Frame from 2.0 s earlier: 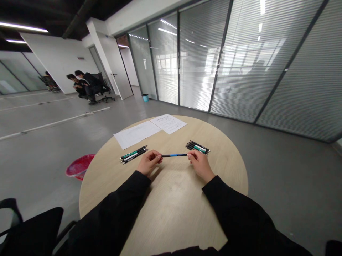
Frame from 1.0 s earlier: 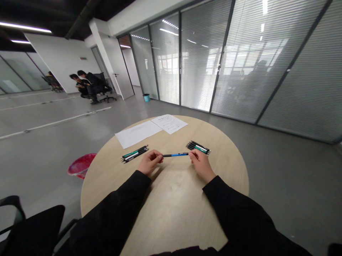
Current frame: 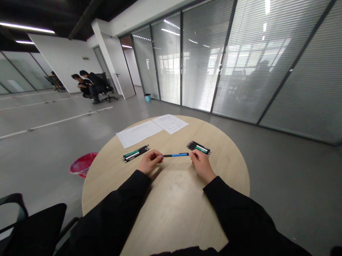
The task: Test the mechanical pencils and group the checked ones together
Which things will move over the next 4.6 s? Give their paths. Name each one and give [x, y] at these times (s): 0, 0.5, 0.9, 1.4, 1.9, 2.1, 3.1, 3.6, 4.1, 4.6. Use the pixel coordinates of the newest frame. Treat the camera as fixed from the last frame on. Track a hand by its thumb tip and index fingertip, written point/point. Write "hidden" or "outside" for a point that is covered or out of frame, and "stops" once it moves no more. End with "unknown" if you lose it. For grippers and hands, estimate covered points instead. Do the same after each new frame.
left hand: [163, 157]/[161, 158] [164, 157]/[161, 158] [164, 157]/[162, 158] [164, 157]/[162, 158] [164, 158]/[162, 158] [165, 158]/[162, 158] [163, 155]/[162, 160] [164, 157]/[161, 165] [165, 158]/[160, 166] [167, 160]/[164, 159]

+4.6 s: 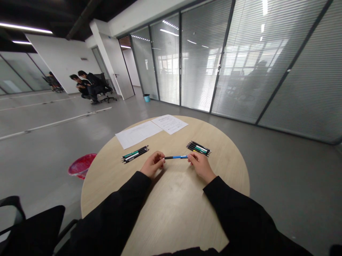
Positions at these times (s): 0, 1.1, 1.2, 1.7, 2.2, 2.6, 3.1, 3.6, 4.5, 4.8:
left hand: [167, 160]/[164, 159] [167, 161]/[164, 158] [167, 161]/[165, 160] [166, 159]/[164, 159] [165, 158]/[164, 162] [166, 160]/[165, 159] [166, 160]/[165, 158] [166, 160]/[165, 161] [164, 156]/[161, 157] [162, 155]/[160, 159]
right hand: [188, 155]/[188, 161] [187, 161]/[185, 160] stops

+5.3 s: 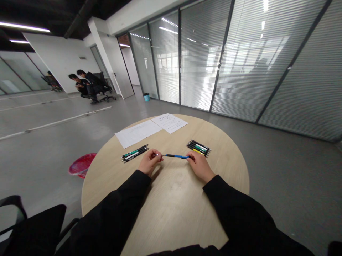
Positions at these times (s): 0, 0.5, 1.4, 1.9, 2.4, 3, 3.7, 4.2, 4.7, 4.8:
thin pencil refill: [162, 155] [160, 153] [167, 157] [170, 160] [174, 159] stops
left hand: [163, 156]/[159, 156] [159, 153]/[154, 153] [164, 157]/[159, 157] [167, 160]/[163, 160] [163, 157]/[159, 158] [167, 161]/[165, 163] [173, 164]/[170, 166] [167, 156]/[163, 162] [166, 157]/[167, 157] [166, 157]/[167, 157]
right hand: [188, 159]/[186, 159] [189, 158]/[187, 158] [188, 159]/[189, 162] [182, 162]/[180, 163] [185, 161]/[185, 164] [188, 163]/[187, 165] [173, 166]/[174, 168] [179, 157]/[179, 159] stops

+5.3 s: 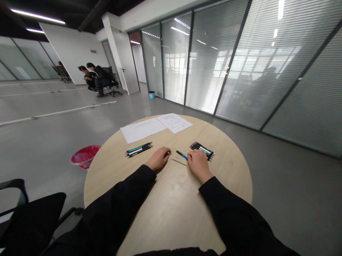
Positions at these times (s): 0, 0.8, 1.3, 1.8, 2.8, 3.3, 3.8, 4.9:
blue mechanical pencil with black grip: [183, 156] [185, 156] [185, 156] [188, 147] [186, 149] [183, 154] stops
thin pencil refill: [179, 162] [181, 162] [180, 163] [171, 151] [168, 148] [169, 152] stops
left hand: [168, 156]/[171, 155] [176, 161]/[176, 163] [174, 161]/[174, 165] [166, 154]/[168, 156] [162, 151]/[164, 151] [164, 152]/[166, 153] [166, 154]/[167, 150] [168, 153]/[168, 155]
right hand: [189, 155]/[189, 157] [191, 160]/[193, 163] [192, 160]/[193, 162] [195, 153]/[193, 151] [195, 153]/[191, 152] [192, 155]/[189, 155] [191, 156]/[187, 156] [190, 157]/[186, 157]

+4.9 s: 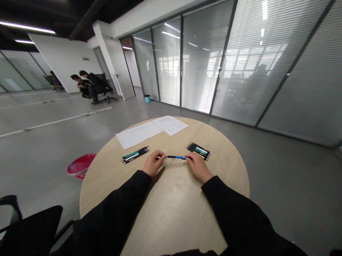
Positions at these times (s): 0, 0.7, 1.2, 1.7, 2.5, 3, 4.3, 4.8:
left hand: [165, 156]/[165, 159] [164, 156]/[164, 158] [165, 155]/[165, 157] [165, 156]/[165, 155] [174, 161]/[173, 164] [163, 156]/[164, 156] [165, 155]/[165, 156] [167, 156]/[166, 157]

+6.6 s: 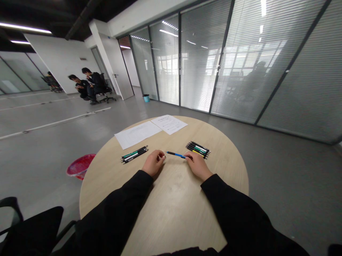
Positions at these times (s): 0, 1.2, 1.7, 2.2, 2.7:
left hand: [164, 158]/[164, 157] [161, 152]/[159, 159] [161, 150]/[159, 158] [163, 151]/[160, 161] [164, 152]/[161, 161]

